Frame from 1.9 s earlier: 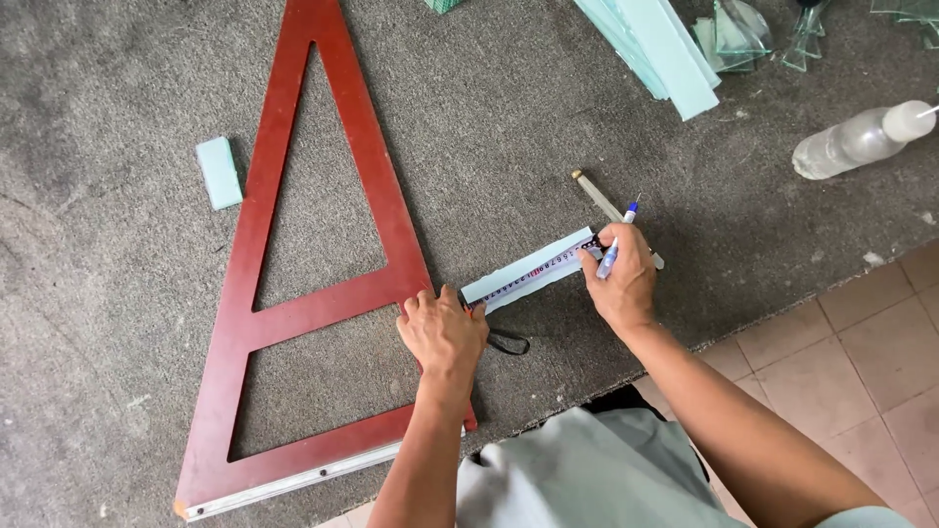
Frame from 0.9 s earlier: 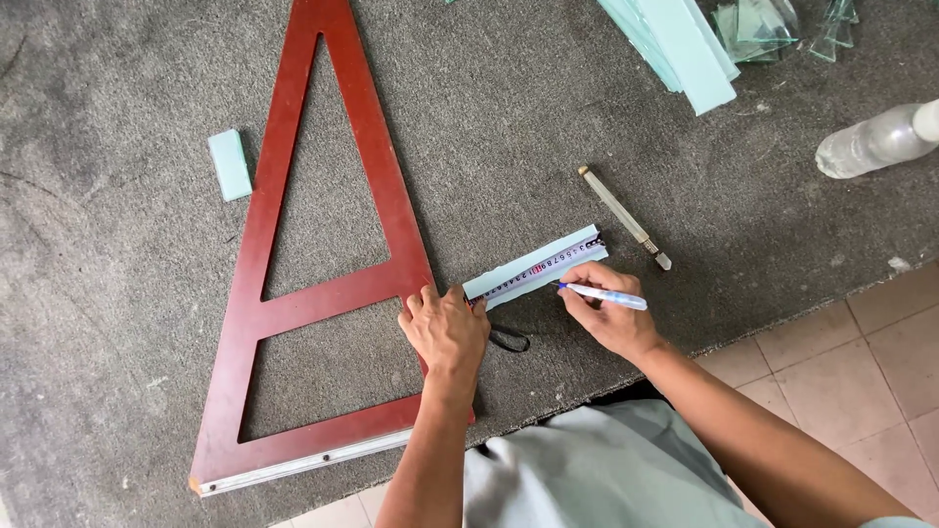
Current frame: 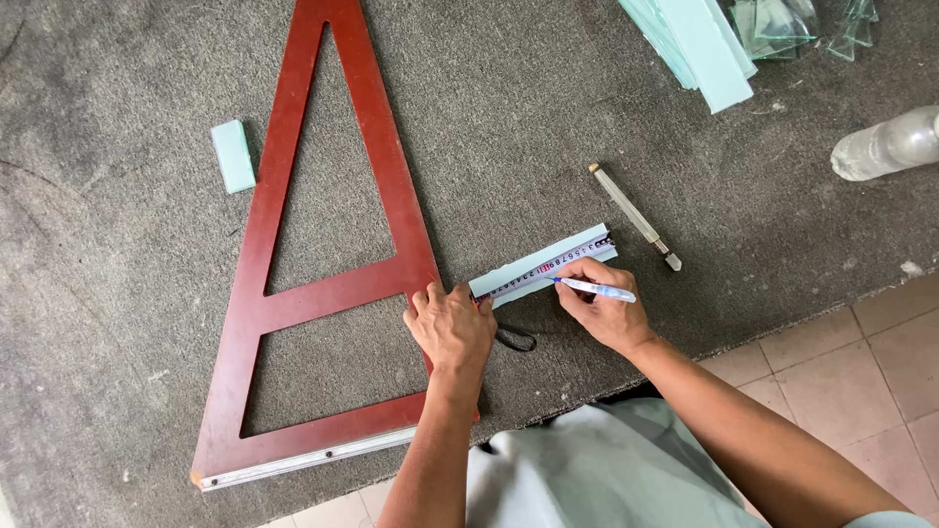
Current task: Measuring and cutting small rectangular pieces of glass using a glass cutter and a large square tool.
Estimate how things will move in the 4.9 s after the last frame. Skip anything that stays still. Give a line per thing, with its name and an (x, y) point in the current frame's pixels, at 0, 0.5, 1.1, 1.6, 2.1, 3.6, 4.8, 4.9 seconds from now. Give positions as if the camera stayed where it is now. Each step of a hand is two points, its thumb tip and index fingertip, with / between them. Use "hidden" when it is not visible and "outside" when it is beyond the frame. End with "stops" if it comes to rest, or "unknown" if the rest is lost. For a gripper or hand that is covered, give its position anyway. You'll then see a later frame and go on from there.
red triangular square tool: (332, 295) (332, 295) (332, 295) (331, 290) (358, 285) (412, 210) (389, 206) (388, 207)
orange tape measure: (471, 302) (474, 301) (594, 294) (764, 185) (791, 189) stops
blue and white marker pen: (596, 289) (616, 291) (643, 330) (780, 193) (719, 180) stops
brass-tipped glass cutter: (635, 217) (635, 217) (635, 217) (635, 217) (635, 217) (613, 289) (591, 271) (590, 272)
left hand: (486, 304)/(464, 295) (488, 303)/(465, 296) (593, 268)/(579, 292) (498, 401)/(462, 316) (432, 439)/(397, 391) (530, 353)/(495, 293) (537, 315)/(506, 279) (535, 315)/(506, 280)
right hand: (560, 286)/(559, 280) (570, 284)/(568, 281) (597, 329)/(601, 278) (746, 212)/(779, 152) (653, 209)/(656, 179) (586, 312)/(582, 316) (566, 293)/(564, 300) (565, 295)/(563, 299)

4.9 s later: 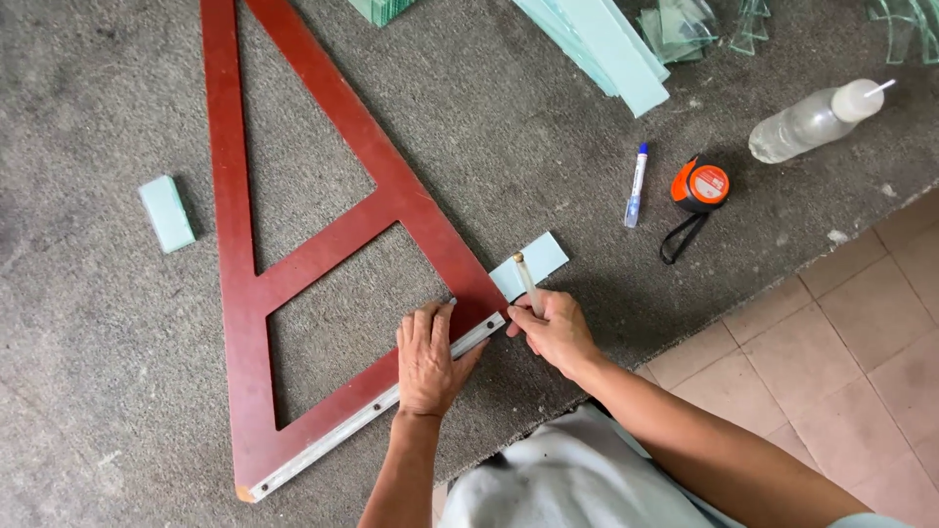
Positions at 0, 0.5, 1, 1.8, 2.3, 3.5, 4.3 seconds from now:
red triangular square tool: (324, 249) (319, 252) (316, 253) (315, 258) (313, 257) (309, 253) (291, 331)
brass-tipped glass cutter: (531, 289) (535, 288) (530, 302) (552, 297) (534, 300) (527, 358) (563, 183)
pale blue glass strip: (503, 280) (503, 280) (503, 280) (503, 280) (503, 280) (503, 280) (484, 301)
left hand: (487, 339)/(452, 308) (484, 342)/(451, 305) (484, 344)/(447, 312) (487, 346)/(450, 310) (488, 346)/(449, 310) (487, 344)/(448, 307) (421, 460)/(370, 428)
right hand: (512, 315)/(511, 319) (521, 305)/(519, 316) (513, 328)/(513, 323) (535, 297)/(532, 286) (521, 285)/(516, 293) (519, 332)/(539, 342) (522, 300)/(492, 267)

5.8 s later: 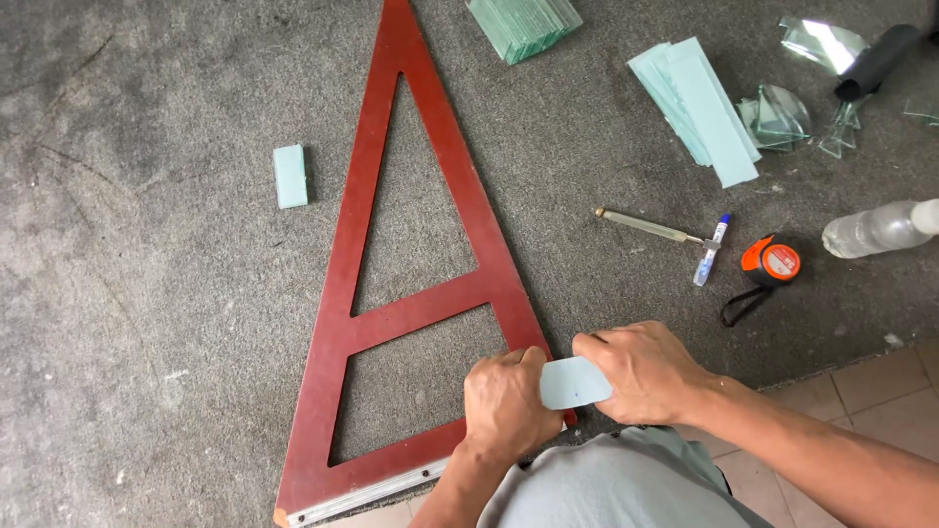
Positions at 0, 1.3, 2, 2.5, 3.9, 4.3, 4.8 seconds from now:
pale blue glass strip: (574, 383) (557, 305) (573, 287) (578, 292) (534, 270) (544, 273) (510, 298)
clear plastic squeeze bottle: (883, 229) (883, 229) (725, 308) (670, 336) (878, 221) (858, 224) (858, 224)
left hand: (546, 406)/(535, 379) (576, 338)/(531, 296) (594, 316)/(551, 284) (593, 319)/(555, 287) (550, 307)/(529, 276) (556, 311)/(546, 281) (506, 301)/(521, 286)
right hand: (595, 379)/(598, 367) (868, 243)/outside (713, 347)/(710, 286) (671, 373)/(681, 314) (855, 223)/(937, 213) (647, 293)/(690, 214) (546, 338)/(546, 306)

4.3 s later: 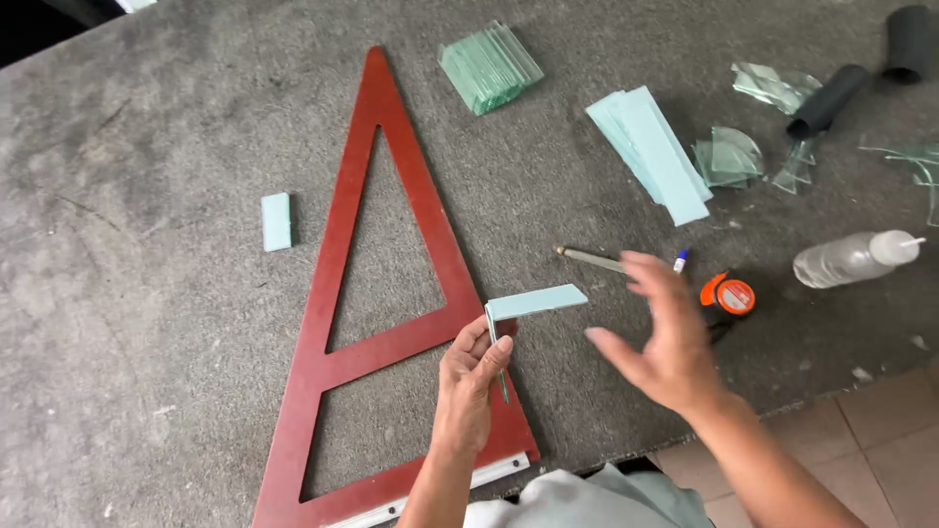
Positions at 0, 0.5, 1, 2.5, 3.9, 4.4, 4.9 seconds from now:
red triangular square tool: (386, 349) (386, 349) (386, 349) (386, 349) (362, 298) (333, 250) (342, 238)
pale blue glass strip: (496, 311) (463, 334) (421, 343) (267, 208) (220, 232) stops
pale blue glass strip: (663, 155) (663, 155) (663, 155) (663, 155) (651, 149) (576, 253) (538, 351)
left hand: (508, 347)/(506, 317) (463, 335)/(481, 322) (426, 335)/(441, 317) (281, 214)/(242, 192) (378, 409)/(385, 395) (452, 383)/(398, 325) (472, 386)/(448, 346)
right hand: (593, 331)/(625, 259) (501, 372)/(502, 341) (442, 385)/(438, 349) (523, 334)/(527, 299) (689, 199)/(672, 217) (656, 274)/(644, 281) (598, 343)/(610, 357)

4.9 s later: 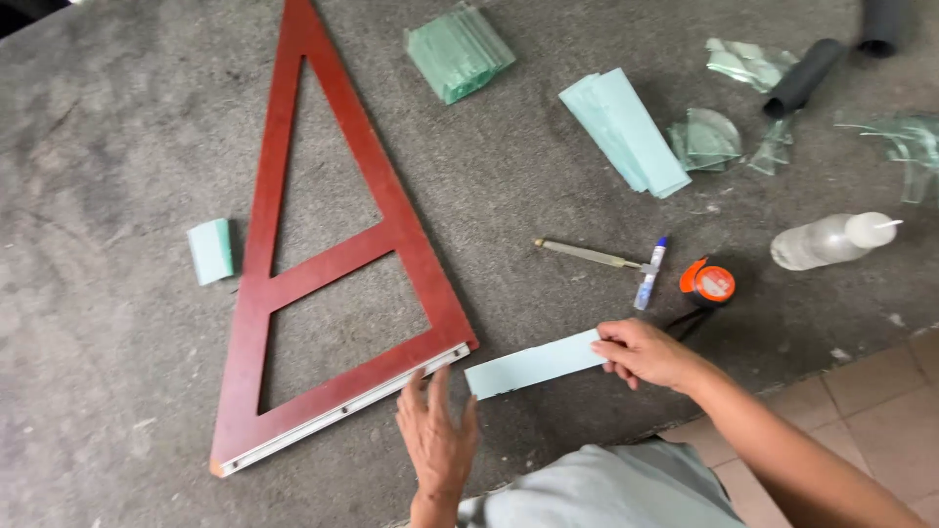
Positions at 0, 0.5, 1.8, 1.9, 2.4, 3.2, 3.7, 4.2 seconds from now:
red triangular square tool: (329, 265) (318, 282) (308, 270) stops
orange tape measure: (709, 283) (709, 283) (693, 287) (686, 290) (617, 412) (468, 460) (419, 423) (419, 423)
blue and white marker pen: (651, 273) (651, 273) (713, 287) (706, 294) (655, 415) (626, 415) (602, 343) (589, 348)
pale blue glass strip: (538, 364) (547, 368) (516, 376) stops
left hand: (474, 403)/(446, 366) (357, 412)/(369, 375) (520, 414)/(500, 387) (567, 453)/(556, 428) outside (498, 435)/(468, 458) (436, 415)/(417, 416) (441, 414)/(415, 412)
right hand: (596, 349)/(609, 362) (606, 361)/(614, 366) (677, 302)/(701, 271) (677, 317)/(694, 283) (608, 443)/(640, 395) (588, 422)/(594, 406) (584, 348)/(590, 333) (564, 351)/(574, 337)

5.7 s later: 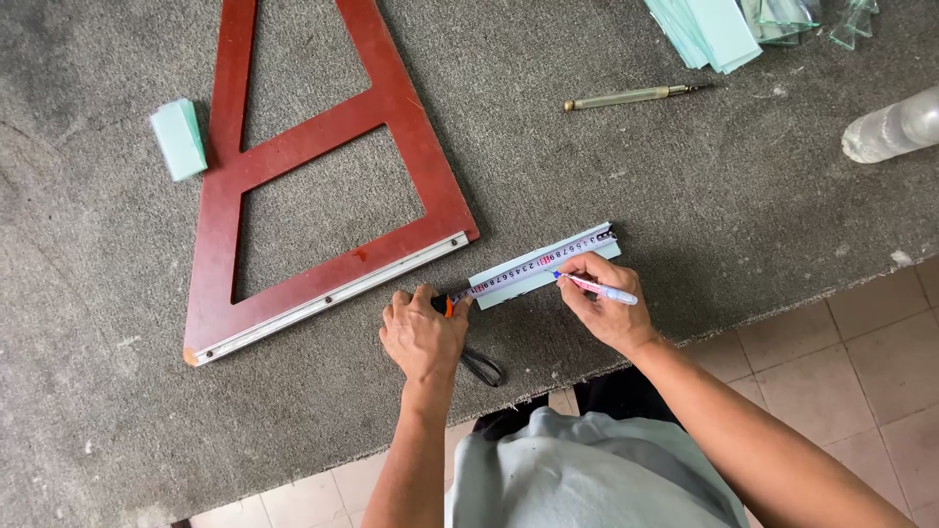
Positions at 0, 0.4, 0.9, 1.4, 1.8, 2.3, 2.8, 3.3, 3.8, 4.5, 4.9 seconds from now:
red triangular square tool: (310, 139) (310, 139) (310, 139) (321, 132) (313, 152) (391, 221) (392, 204) (385, 201) stops
orange tape measure: (442, 307) (442, 308) (655, 293) (759, 180) (783, 177) stops
blue and white marker pen: (599, 289) (626, 297) (670, 314) (760, 171) (725, 158) stops
left hand: (466, 307)/(436, 301) (465, 307)/(437, 301) (613, 255)/(632, 305) (460, 283)/(409, 228) (398, 297)/(357, 255) (473, 375)/(439, 329) (482, 354)/(436, 313) (475, 351)/(431, 308) (503, 341)/(464, 280) (521, 323)/(490, 285) (522, 323)/(491, 287)
right hand: (566, 281)/(561, 276) (582, 283)/(578, 280) (633, 307)/(633, 272) (739, 212)/(751, 148) (673, 225)/(667, 186) (609, 260)/(611, 219) (563, 309)/(561, 310) (555, 303)/(557, 307) stops

